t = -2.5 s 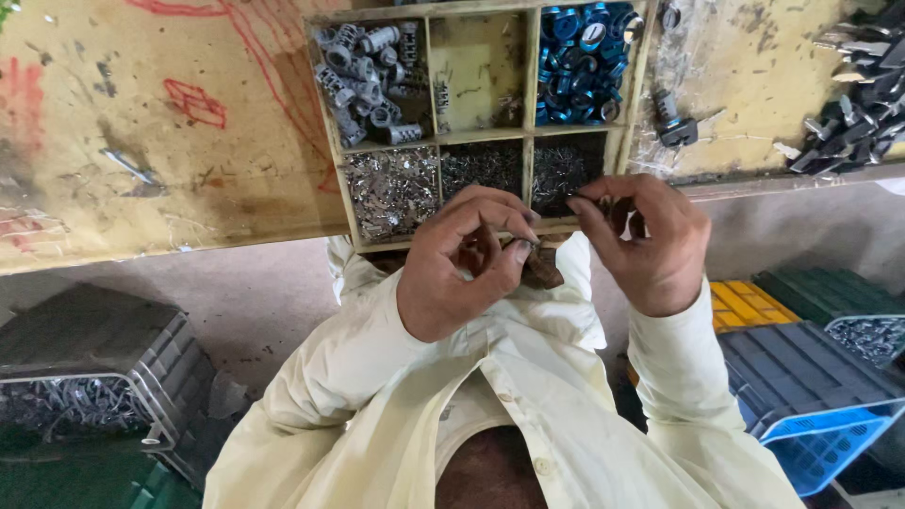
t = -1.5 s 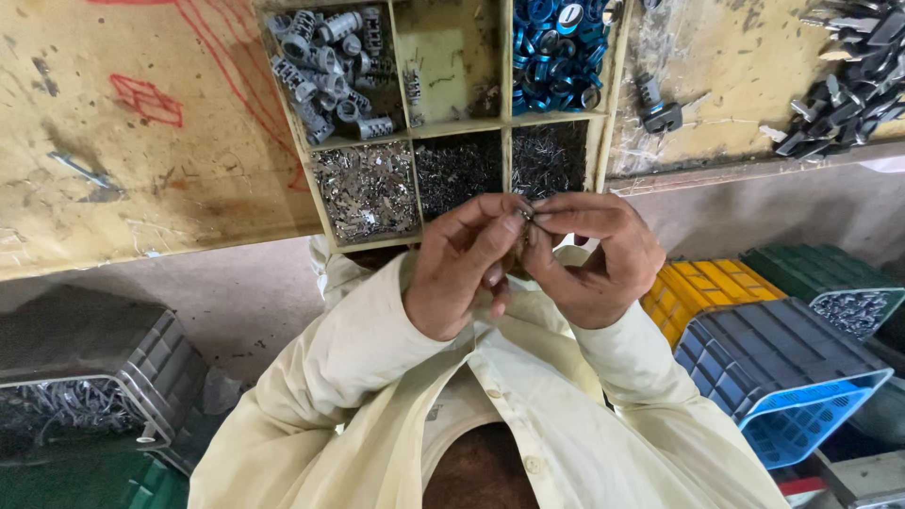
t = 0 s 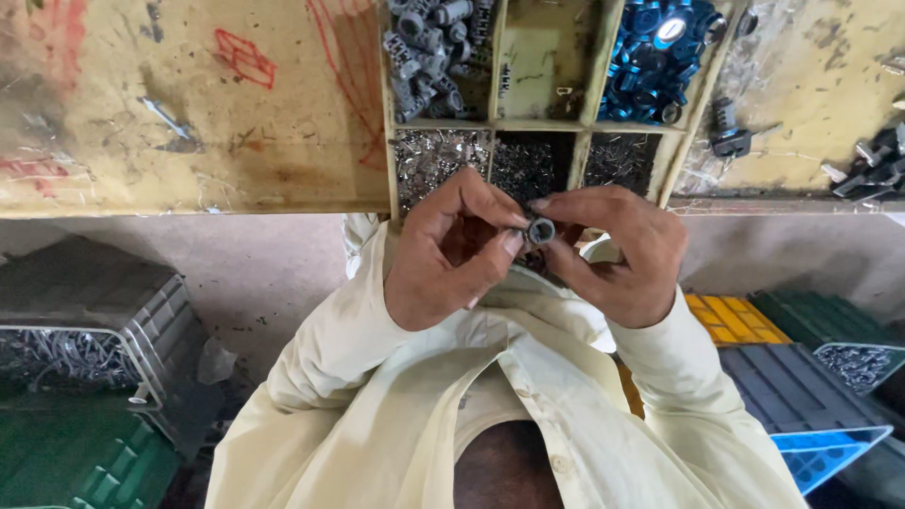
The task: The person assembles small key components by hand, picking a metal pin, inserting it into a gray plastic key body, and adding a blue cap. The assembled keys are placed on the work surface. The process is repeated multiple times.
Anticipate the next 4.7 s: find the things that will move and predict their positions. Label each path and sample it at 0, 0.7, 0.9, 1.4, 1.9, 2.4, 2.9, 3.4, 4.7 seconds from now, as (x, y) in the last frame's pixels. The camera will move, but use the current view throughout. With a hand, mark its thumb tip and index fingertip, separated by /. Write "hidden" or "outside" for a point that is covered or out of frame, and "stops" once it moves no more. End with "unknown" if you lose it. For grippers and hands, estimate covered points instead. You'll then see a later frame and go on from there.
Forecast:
gray plastic lock cylinder: (540, 230) (520, 232) (524, 232) (532, 231) (561, 251) (558, 224) (574, 318) (581, 265) hidden
blue cap: hidden hidden hidden hidden (588, 238) (577, 224) (585, 322) (593, 268) hidden
black-headed keys with attached lock cylinder: (730, 137) (730, 137) (730, 137) (730, 137) (730, 137) (730, 137) (730, 137) (782, 186) hidden
left hand: (507, 244)/(499, 228) (518, 239)/(499, 218) (533, 249)/(534, 217) (524, 256)/(541, 223) (543, 264)/(576, 238) (543, 247)/(568, 209) (562, 337)/(586, 299) (575, 281)/(597, 252) (468, 221)/(463, 198)
right hand: (543, 232)/(552, 205) (545, 233)/(545, 213) (558, 227)/(572, 202) (658, 133)/(666, 125) (577, 248)/(615, 243) (585, 238)/(601, 223) (587, 319)/(581, 294) (795, 186)/(860, 173) (542, 200)/(552, 178)

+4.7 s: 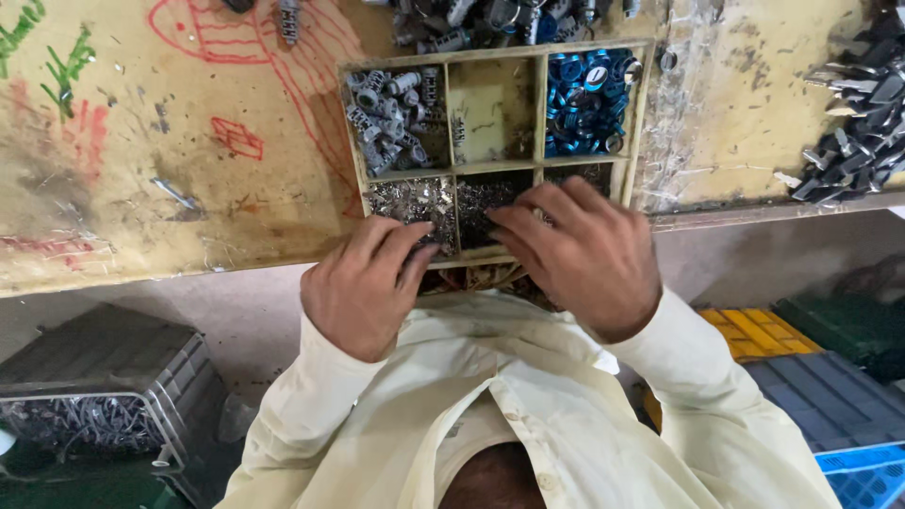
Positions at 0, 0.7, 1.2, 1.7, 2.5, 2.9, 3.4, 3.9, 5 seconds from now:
small metal shutter piece: hidden hidden hidden (514, 252) (511, 252) (511, 245) (522, 261) (541, 259) (474, 266)
tiny metal spring pin: hidden hidden hidden hidden hidden hidden (581, 215) (579, 244) hidden
left hand: (433, 254)/(425, 235) (424, 252)/(422, 230) (424, 250)/(431, 234) (494, 259)/(509, 240) (496, 263)/(499, 240) (502, 259)/(504, 236) (511, 272)/(514, 257) (526, 268)/(531, 261) (465, 289)/(455, 272)
right hand: (495, 229)/(499, 209) (501, 257)/(507, 237) (505, 256)/(503, 234) (536, 258)/(535, 250) (524, 257)/(538, 244) (568, 226)/(572, 218) (596, 215)/(600, 212) (584, 245)/(598, 234) (488, 280)/(486, 277)

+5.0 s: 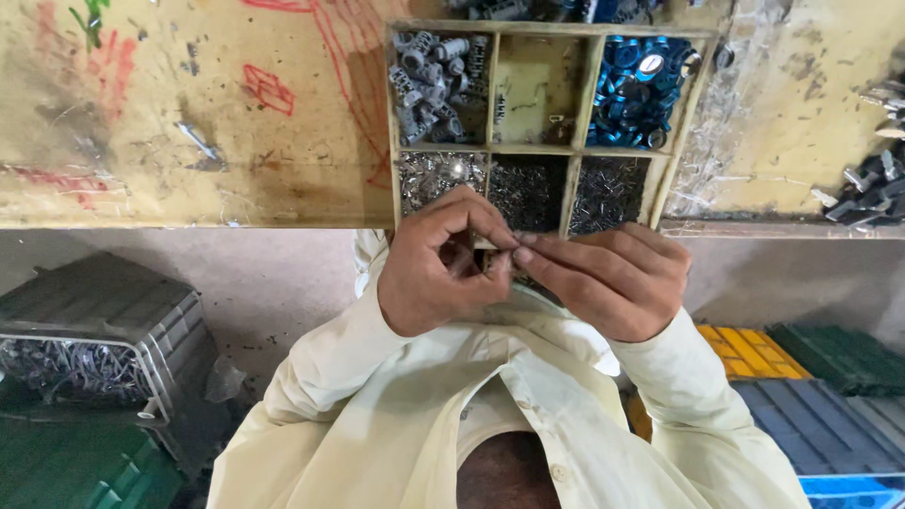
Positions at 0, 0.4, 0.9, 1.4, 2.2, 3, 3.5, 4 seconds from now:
gray plastic lock cylinder: hidden hidden (549, 260) (550, 252) (552, 269) (552, 250) (558, 243) (586, 281)
blue cap: hidden hidden hidden hidden hidden (578, 235) (570, 245) (596, 286)
small metal shutter piece: (515, 245) (426, 225) (532, 252) (535, 248) hidden hidden hidden hidden
left hand: (501, 268)/(493, 250) (413, 229)/(416, 219) (519, 262)/(519, 247) (530, 262)/(517, 247) (535, 284)/(551, 254) (542, 264)/(566, 237) (554, 256)/(571, 223) (576, 299)/(595, 264)
right hand: (528, 261)/(531, 257) (438, 115)/(454, 80) (554, 268)/(564, 246) (561, 256)/(562, 236) (534, 281)/(565, 280) (578, 250)/(606, 245) (584, 255)/(585, 242) (696, 249)/(711, 219)

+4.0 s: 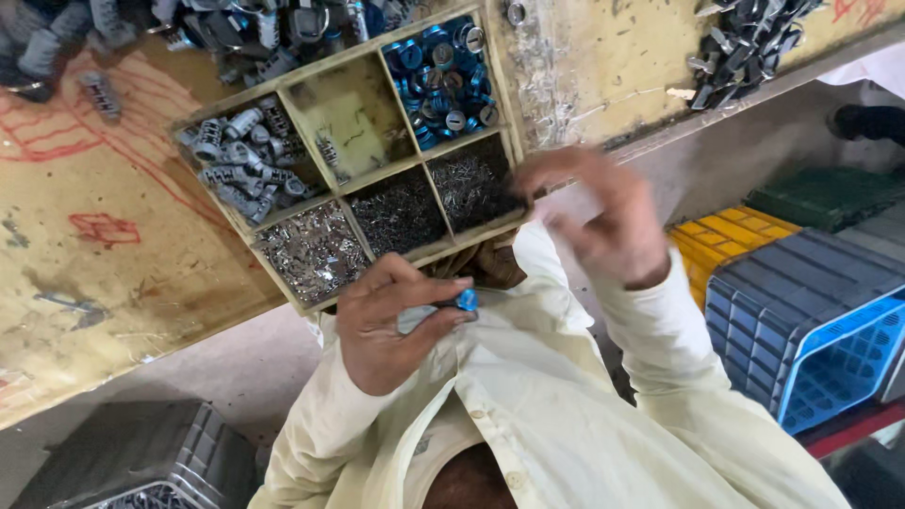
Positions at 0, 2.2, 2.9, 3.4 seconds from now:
gray plastic lock cylinder: (455, 300) (354, 267) (345, 265) (372, 267)
blue cap: (467, 300) (367, 267) (357, 263) (385, 266)
bunch of black-headed keys: (735, 64) (735, 64) (557, 67) (560, 76)
left hand: (458, 318)/(453, 282) (366, 284)/(354, 251) (358, 282)/(347, 248) (383, 283)/(377, 251)

